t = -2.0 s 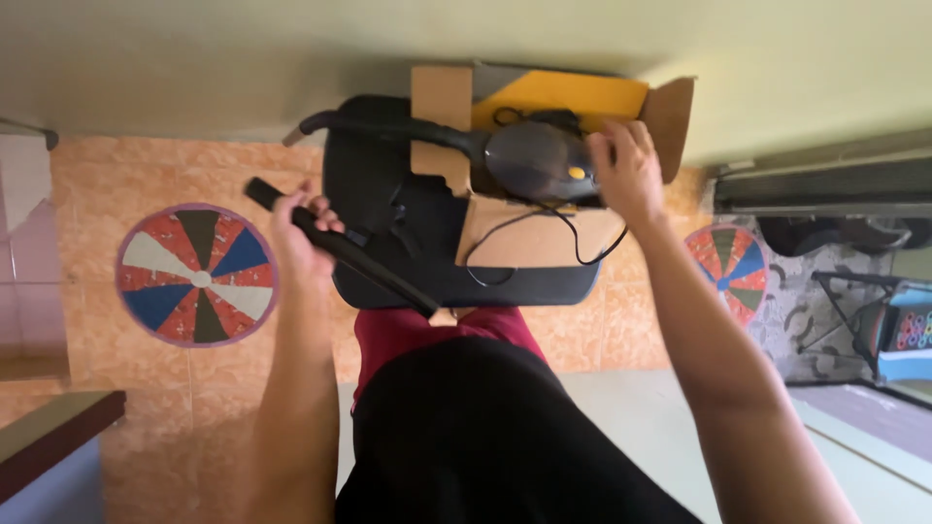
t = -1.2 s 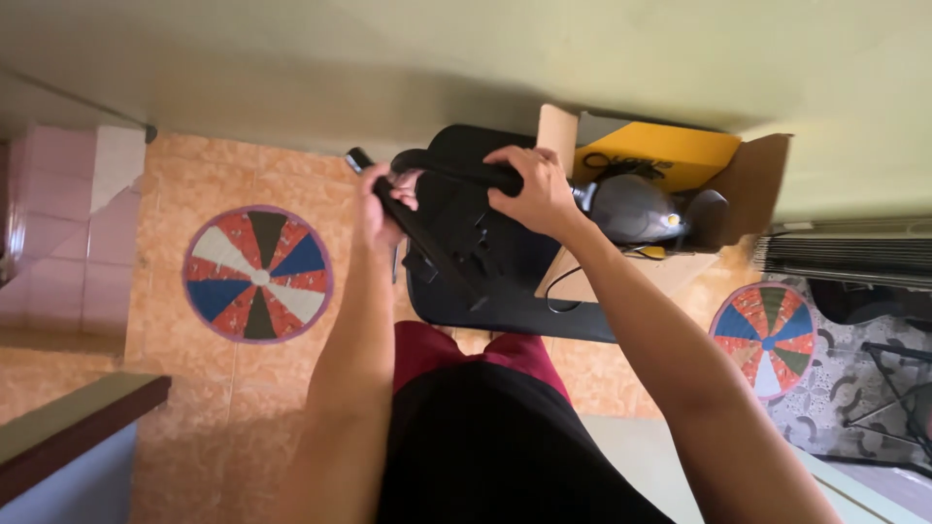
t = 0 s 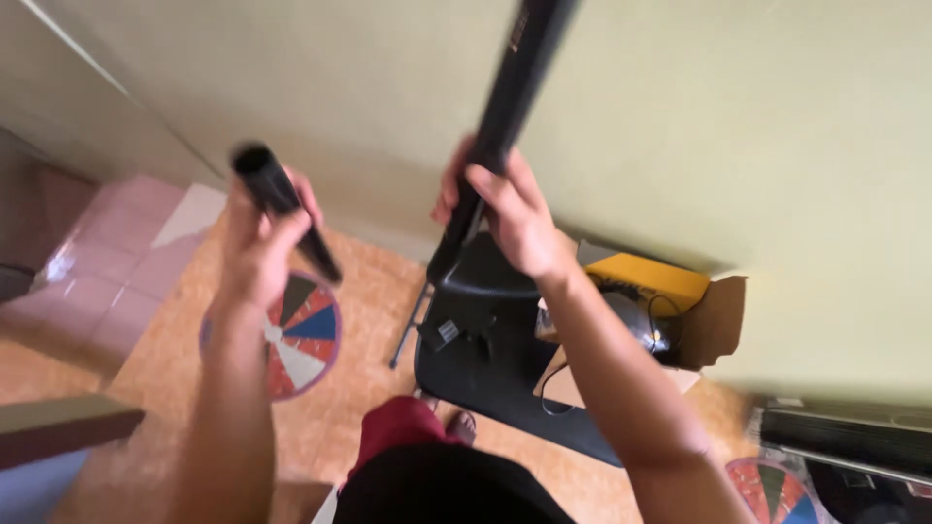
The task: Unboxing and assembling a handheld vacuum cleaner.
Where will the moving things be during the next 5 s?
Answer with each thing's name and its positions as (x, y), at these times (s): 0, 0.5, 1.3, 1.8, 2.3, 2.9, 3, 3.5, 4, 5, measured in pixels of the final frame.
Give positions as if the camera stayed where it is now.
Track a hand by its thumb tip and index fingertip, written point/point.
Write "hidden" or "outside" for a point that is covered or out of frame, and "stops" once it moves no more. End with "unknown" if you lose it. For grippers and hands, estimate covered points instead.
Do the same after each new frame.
black extension tube: (288, 213) (249, 65) (209, 73) (160, 71) (123, 52) (91, 50) (105, 47) (599, 299) (750, 402) (375, 141)
black flexible hose with rigid tube end: (466, 211) (439, 356) (362, 364) (337, 350) (322, 341) (326, 326) (324, 325) (423, 371) (497, 409) (384, 335)
black floor nozzle: (459, 332) (459, 332) (459, 332) (459, 332) (459, 332) (459, 332) (459, 332) (459, 332) (480, 317) (293, 245)
left hand: (304, 212)/(287, 189) outside outside/(199, 11) (197, 79)/(209, 105) (189, 101)/(189, 102) (169, 88)/(156, 90) (184, 97)/(170, 103) (438, 272)/(445, 271) (496, 323)/(495, 345) (267, 315)/(266, 304)
right hand: (478, 167)/(456, 169) (442, 289)/(452, 246) (330, 331)/(357, 290) (301, 313)/(333, 281) (276, 297)/(310, 271) (279, 280)/(302, 278) (275, 281)/(301, 281) (479, 325)/(487, 323) (573, 390)/(580, 382) (356, 265)/(372, 249)

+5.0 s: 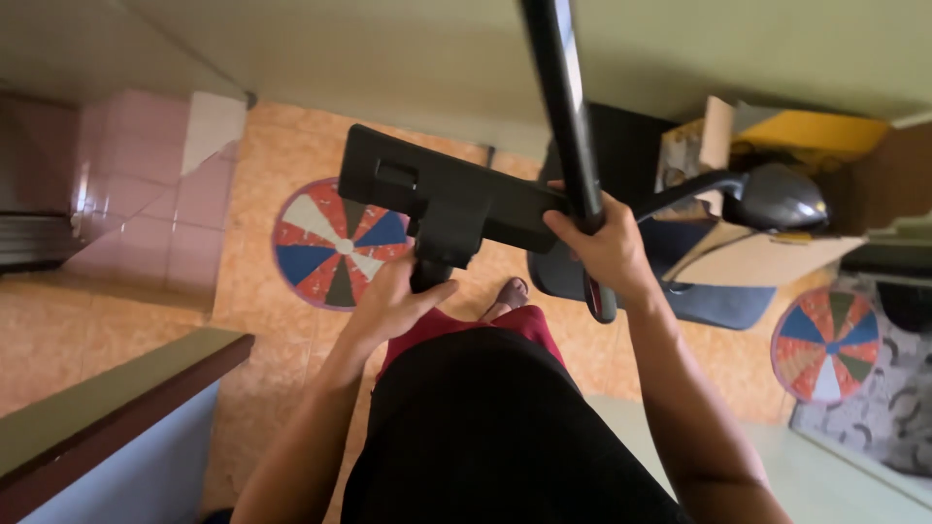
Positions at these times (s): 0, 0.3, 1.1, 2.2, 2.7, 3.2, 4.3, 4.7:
black extension tube: (550, 44) (494, 47) (421, 226) (397, 187) (417, 172) (432, 172) (461, 197) (474, 212)
black flexible hose with rigid tube end: (600, 291) (551, 286) (633, 371) (595, 284) (626, 363) (642, 337) (650, 368) (709, 370)
black floor nozzle: (454, 196) (405, 209) (108, 69) outside (13, 38) (93, 50) (237, 67) (257, 119)
left hand: (453, 283)/(438, 267) (399, 266)/(414, 271) (177, 70)/(227, 72) (135, 3)/(138, 12) outside (237, 12)/(256, 40) (348, 128)/(388, 156) (302, 158)/(194, 70)
right hand: (548, 216)/(554, 190) (496, 208)/(502, 184) (515, 301)/(517, 259) (484, 268)/(487, 243) (474, 252)/(511, 246) (487, 239)/(513, 227) (450, 213)/(472, 182) (455, 224)/(482, 195)

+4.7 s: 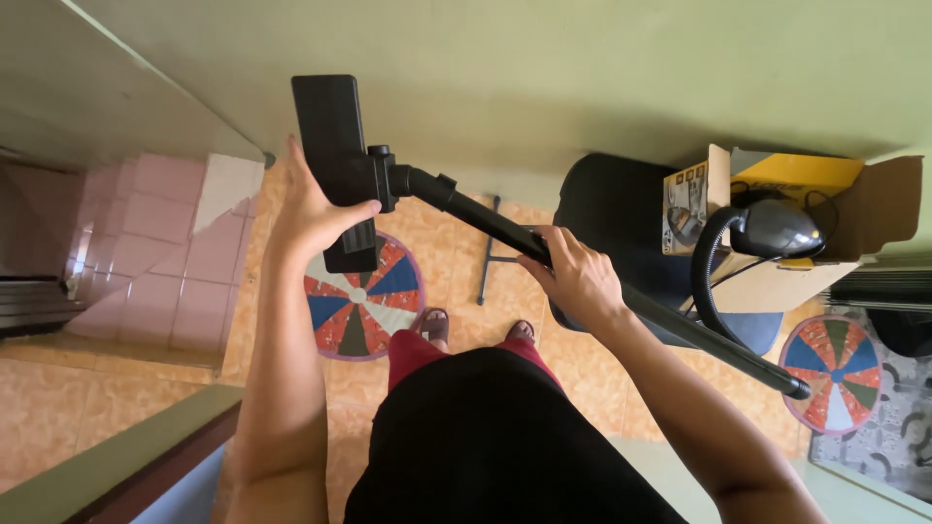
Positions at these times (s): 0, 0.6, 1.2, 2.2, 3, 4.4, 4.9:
black extension tube: (536, 247) (533, 227) (549, 208) (516, 218) (499, 224) hidden hidden
black flexible hose with rigid tube end: (779, 378) (711, 283) (830, 359) (853, 359) (829, 344) (596, 328) (622, 280)
black floor nozzle: (342, 172) (356, 98) (366, 76) (323, 145) (348, 192) (605, 307) (614, 327)
left hand: (375, 206)/(285, 132) (397, 158)/(302, 64) (402, 146)/(306, 51) (370, 141)/(398, 147) (366, 142)/(381, 156) (594, 297)/(591, 288) (621, 292)/(610, 282)
right hand: (520, 259)/(542, 232) (529, 234)/(536, 229) (535, 221)/(543, 196) (519, 236)/(527, 208) (628, 291)/(636, 263) (897, 198)/(891, 190) (790, 262)/(792, 229)

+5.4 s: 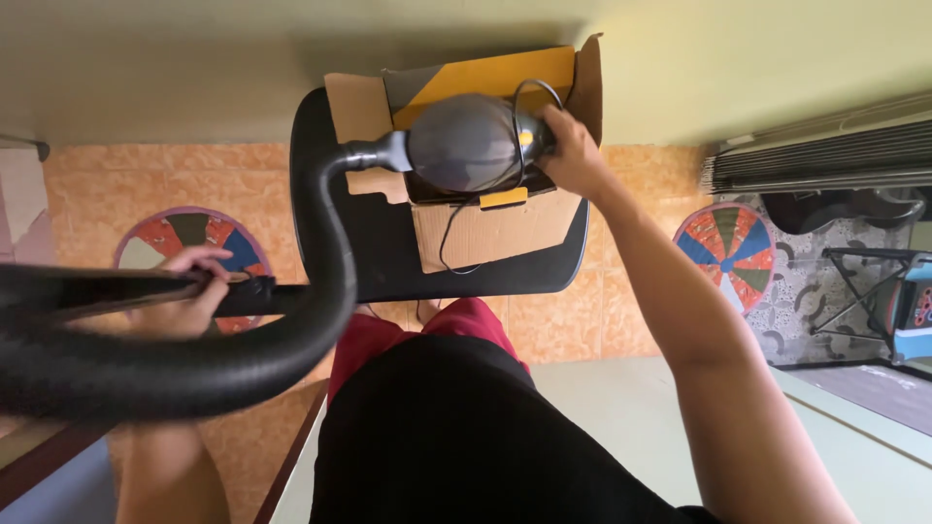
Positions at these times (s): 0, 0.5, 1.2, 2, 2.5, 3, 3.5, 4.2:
grey and yellow handheld vacuum body: (473, 143) (382, 120) outside outside outside outside outside outside
black extension tube: (233, 291) (138, 304) (74, 332) outside outside outside outside outside
black flexible hose with rigid tube end: (160, 376) outside outside outside outside outside outside outside
black floor nozzle: (262, 298) (238, 325) (252, 356) outside outside outside outside outside
black power cord: (449, 233) (442, 227) (312, 245) outside outside outside outside (51, 386)
left hand: (231, 281)/(230, 259) (90, 276)/(89, 266) outside outside outside outside outside outside
right hand: (541, 154)/(539, 121) (497, 137)/(494, 85) (185, 196)/(175, 128) outside outside outside outside (5, 289)/(7, 232)

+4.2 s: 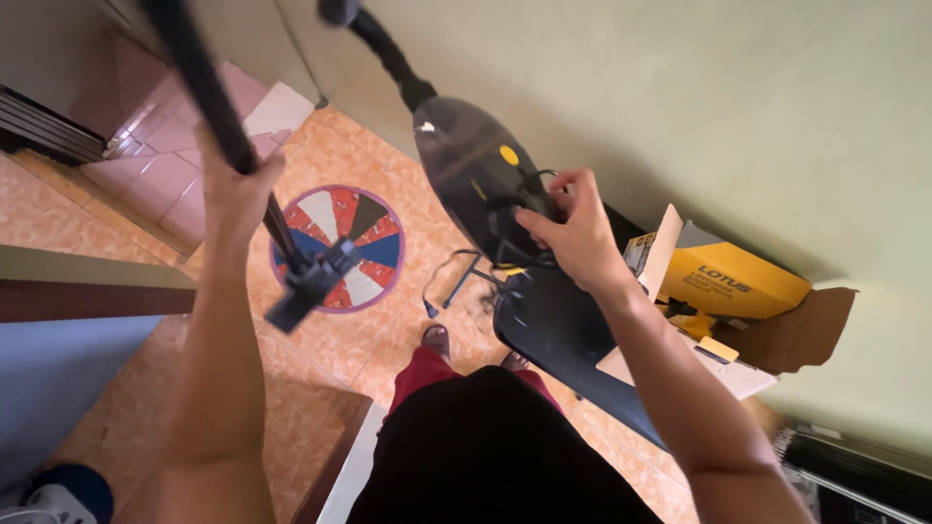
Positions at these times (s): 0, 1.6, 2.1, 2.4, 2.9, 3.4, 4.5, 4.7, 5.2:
grey and yellow handheld vacuum body: (484, 182) (371, 203) (388, 207) (398, 209) (415, 212) (412, 214) (376, 245) (386, 237) (434, 215)
black extension tube: (274, 218) (437, 285) (447, 287) (453, 288) (463, 289) (465, 292) (443, 313) (451, 305) (483, 297)
black flexible hose with rigid tube end: (335, 15) (345, 246) (361, 247) (371, 247) (386, 248) (383, 248) (350, 286) (361, 273) (407, 255)
black floor nozzle: (312, 285) (521, 316) (529, 319) (534, 320) (541, 322) (543, 324) (527, 328) (530, 327) (559, 330)
yellow Lotus cardboard box: (714, 310) (715, 304) (672, 312) (672, 314) (688, 316) (768, 295) (743, 293) (743, 293) (731, 300)
black power cord: (473, 284) (461, 239) (477, 243) (486, 245) (500, 249) (509, 271) (487, 289) (486, 280) (525, 245)
left hand: (272, 151)/(237, 131) (335, 217)/(356, 198) unknown
right hand: (521, 218)/(542, 191) (741, 302)/(738, 305) (707, 310)/(708, 315) (722, 332)/(723, 334) (743, 328)/(732, 324) (886, 324)/(846, 297) (795, 350)/(787, 344) (784, 332)/(788, 317) (680, 267)/(694, 254)

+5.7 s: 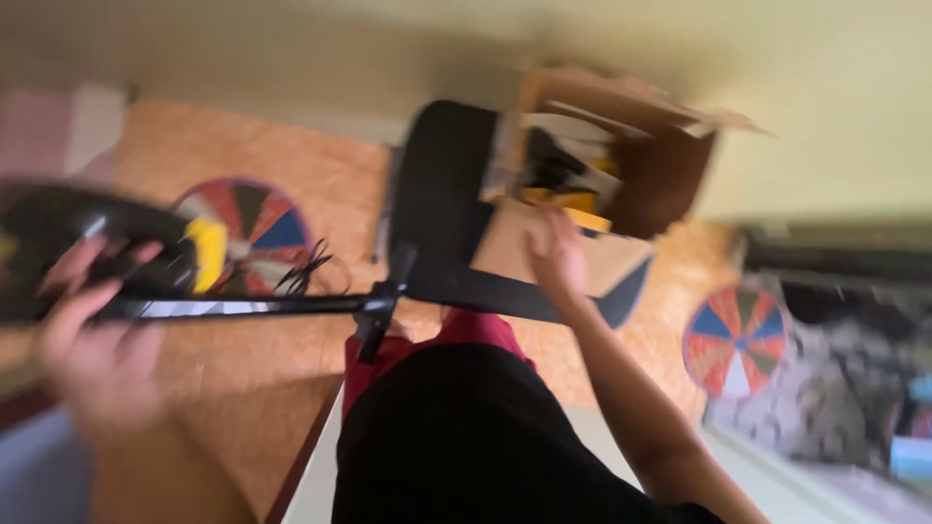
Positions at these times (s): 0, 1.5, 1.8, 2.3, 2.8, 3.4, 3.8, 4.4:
grey and yellow handheld vacuum body: (95, 245) outside outside outside outside outside outside outside
black extension tube: (262, 306) outside outside outside outside outside outside outside
black flexible hose with rigid tube end: (80, 307) outside outside outside outside outside hidden hidden
black floor nozzle: (383, 303) outside outside outside outside outside outside outside
black power cord: (309, 271) outside outside outside outside outside outside outside
left hand: (108, 289)/(85, 251) outside outside outside outside outside outside outside
right hand: (525, 236)/(544, 205) outside outside outside outside outside outside outside

